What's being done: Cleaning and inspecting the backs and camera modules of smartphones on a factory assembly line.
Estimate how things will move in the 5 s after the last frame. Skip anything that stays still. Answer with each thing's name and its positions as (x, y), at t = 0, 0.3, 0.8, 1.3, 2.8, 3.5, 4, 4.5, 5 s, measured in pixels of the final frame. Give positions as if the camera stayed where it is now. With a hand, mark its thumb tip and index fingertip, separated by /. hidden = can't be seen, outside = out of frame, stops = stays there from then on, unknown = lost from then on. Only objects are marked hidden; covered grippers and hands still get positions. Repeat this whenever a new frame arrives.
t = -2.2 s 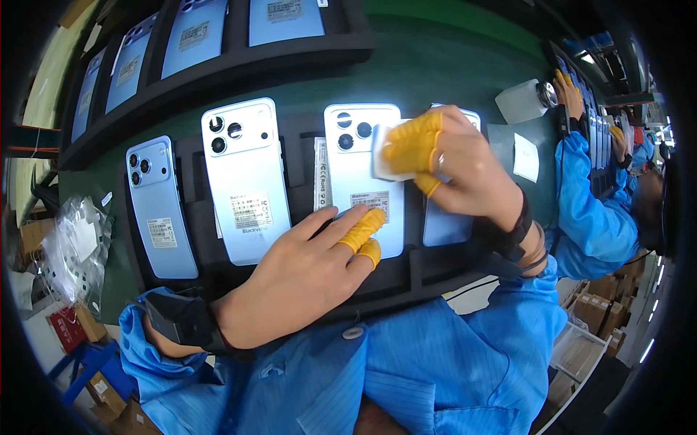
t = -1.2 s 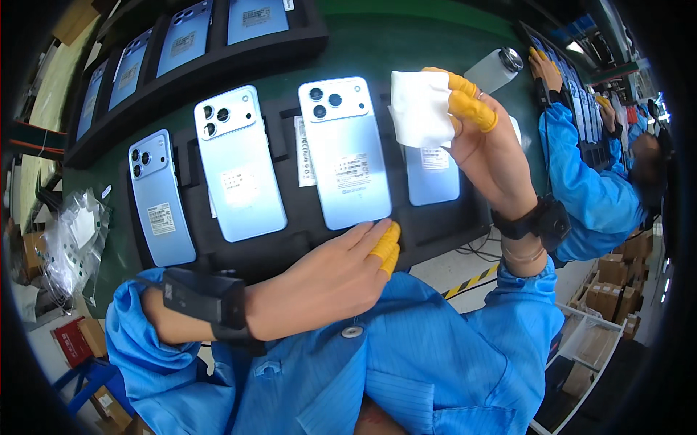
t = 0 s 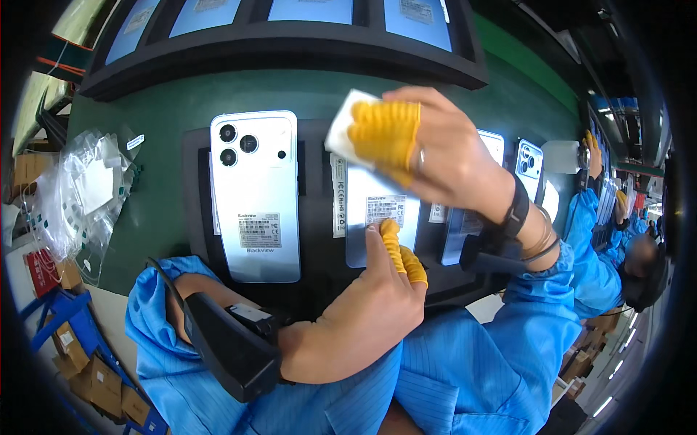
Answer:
white wiping cloth: (348, 128) (414, 116) (406, 104) (404, 133) (359, 154) (420, 162) (423, 117) (392, 154) (391, 107)
left hand: (391, 285)/(400, 259) (392, 285)/(400, 259) (389, 284)/(399, 258) (391, 285)/(399, 261) (386, 286)/(392, 265) (382, 286)/(389, 266) (384, 286)/(396, 263) (393, 286)/(400, 262) (340, 271)/(327, 240)
right hand: (392, 167)/(403, 160) (442, 122)/(436, 105) (431, 120)/(430, 101) (427, 139)/(425, 121) (391, 192)/(397, 195) (446, 169)/(433, 158) (445, 136)/(436, 118) (419, 184)/(419, 177) (409, 97)/(400, 70)

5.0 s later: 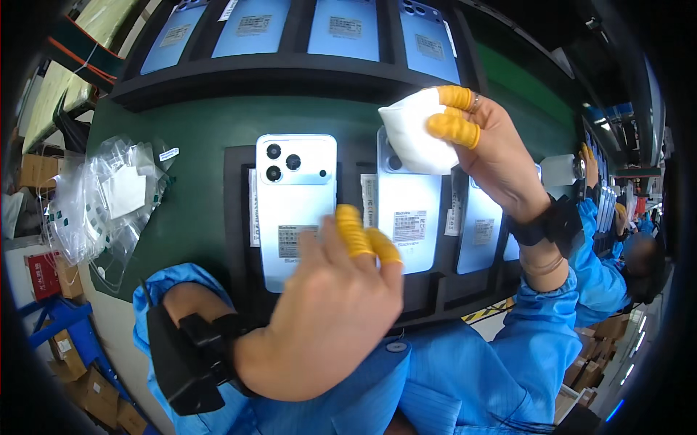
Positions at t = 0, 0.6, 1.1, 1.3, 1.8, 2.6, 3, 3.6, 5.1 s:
white wiping cloth: (417, 133) (311, 153) (316, 170) (295, 122) (304, 130) (325, 150) (342, 162) (339, 120) (314, 178)
left hand: (373, 278)/(363, 248) (352, 284)/(354, 268) (356, 282)/(355, 265) (359, 278)/(354, 264) (360, 278)/(359, 259) (357, 276)/(355, 258) (357, 276)/(362, 257) (359, 277)/(367, 249) (363, 275)/(367, 251)
right hand: (433, 124)/(424, 101) (350, 180)/(339, 171) (357, 192)/(354, 187) (332, 129)/(322, 118) (337, 155)/(326, 145) (350, 166)/(350, 162) (382, 177)/(380, 175) (380, 130)/(361, 116) (353, 189)/(353, 184)

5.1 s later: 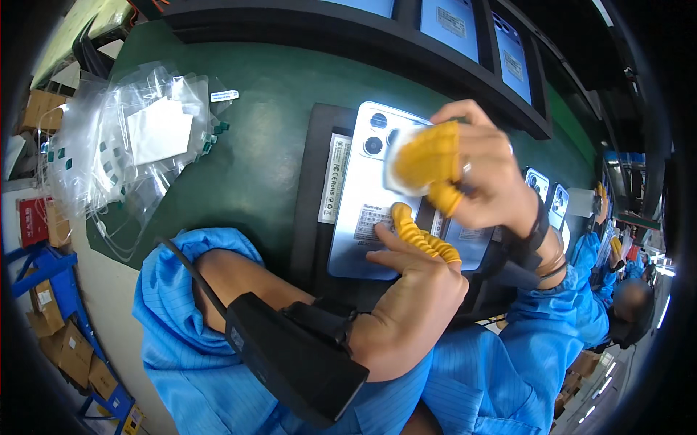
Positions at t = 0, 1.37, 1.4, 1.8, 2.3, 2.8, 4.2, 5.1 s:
white wiping cloth: (396, 161) (416, 138) (417, 137) (450, 108) (440, 136) (426, 135) (425, 139) (422, 151)
left hand: (417, 267)/(423, 244) (420, 269)/(427, 243) (420, 269)/(426, 242) (405, 267)/(415, 246) (411, 269)/(414, 250) (412, 267)/(417, 247) (413, 269)/(418, 249) (405, 266)/(407, 247)
right hand: (436, 182)/(436, 177) (431, 177)/(432, 173) (436, 176)/(437, 173) (475, 121)/(469, 101) (468, 156)/(460, 147) (452, 141)/(448, 128) (455, 153)/(448, 153) (431, 188)/(426, 171)

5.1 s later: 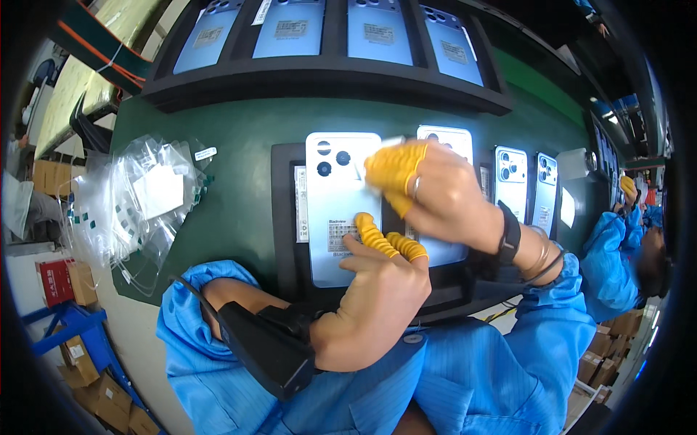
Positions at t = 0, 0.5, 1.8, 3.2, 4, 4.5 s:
white wiping cloth: (376, 161) (562, 177) (593, 155) stops
light blue smartphone: (510, 190) (510, 190) (510, 190) (525, 202) (520, 187) (520, 182)
light blue smartphone: (544, 196) (544, 196) (544, 196) (548, 201) (564, 205) (597, 207)
left hand: (390, 269)/(389, 251) (382, 265)/(374, 238) (464, 191)/(464, 133) (529, 170)/(526, 126) (520, 147)/(495, 126) (498, 131)/(515, 154)
right hand: (392, 191)/(381, 178) (572, 188)/(575, 176) (518, 189)/(527, 144) (551, 172)/(558, 142) (577, 178)/(565, 156) (594, 198)/(585, 194)

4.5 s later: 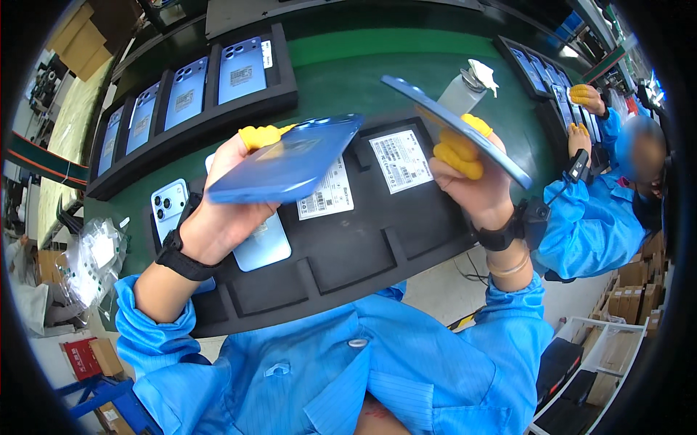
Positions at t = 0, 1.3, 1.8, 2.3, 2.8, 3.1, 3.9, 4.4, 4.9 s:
light blue smartphone: (176, 226) (176, 226) (162, 243) (154, 287) (162, 248) (175, 243) (170, 238) (147, 239) (137, 233)
light blue smartphone: (254, 223) (254, 223) (255, 204) (244, 263) (243, 207) (207, 217) (233, 189) (249, 170) (205, 179)
light blue smartphone: (289, 161) (304, 188) stops
light blue smartphone: (457, 128) (377, 148) stops
left hand: (256, 126)/(290, 135) (153, 219)/(133, 175) (171, 257)/(142, 197) (173, 295)/(134, 251) (173, 244)/(117, 199) (169, 220)/(159, 182) (147, 227)/(149, 199) (131, 222)/(156, 205) (149, 264)/(96, 210)
right hand: (479, 121)/(455, 123) (418, 115)/(425, 97) (273, 187)/(284, 136) (276, 267)/(230, 215) (257, 204)/(272, 161) (206, 173)/(212, 144) (248, 143)/(249, 141) (279, 115)/(252, 138) (270, 210)/(258, 84)

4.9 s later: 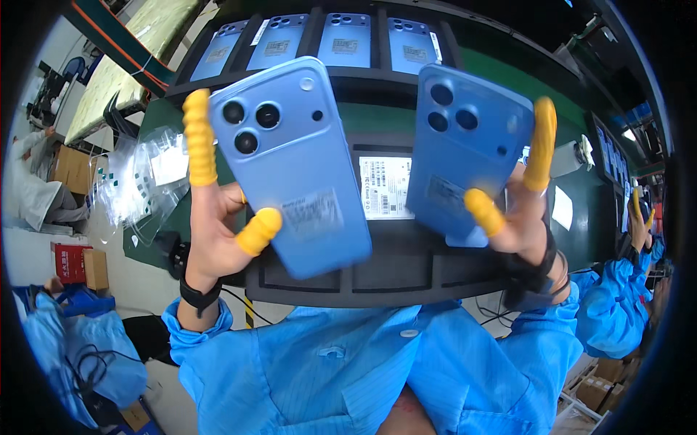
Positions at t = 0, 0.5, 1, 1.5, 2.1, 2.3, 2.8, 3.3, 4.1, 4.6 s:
light blue smartphone: (292, 166) (312, 183) (304, 187) (304, 187) (228, 104) (220, 51) (200, 34) (208, 41) stops
light blue smartphone: (466, 154) (479, 163) (390, 185) (390, 185) (344, 103) (310, 50) (259, 29) stops
light blue smartphone: (466, 234) (466, 234) (466, 234) (466, 234) (479, 112) (419, 54) (329, 28) (329, 31) hidden hidden
light blue smartphone: (528, 181) (528, 181) (528, 181) (528, 181) (548, 137) (500, 73) (414, 36) (406, 41) stops
black foam tray: (401, 223) (401, 223) (401, 223) (400, 208) (375, 120) (341, 69) (292, 47) (294, 60) stops
left hand: (276, 209)/(202, 114) (277, 197)/(271, 162) (253, 189)/(245, 148) (248, 249)/(234, 215) (156, 151)/(146, 120) (160, 74)/(157, 53) (158, 50)/(159, 40) (191, 6)/outside outside outside
right hand: (466, 202)/(524, 104) (471, 187)/(469, 165) (462, 164)/(479, 148) (537, 216)/(538, 214) (558, 159)/(559, 143) (531, 84)/(528, 67) (445, 41)/(456, 33) (433, 108)/(447, 78) (432, 106)/(437, 81) (430, 105)/(435, 80)

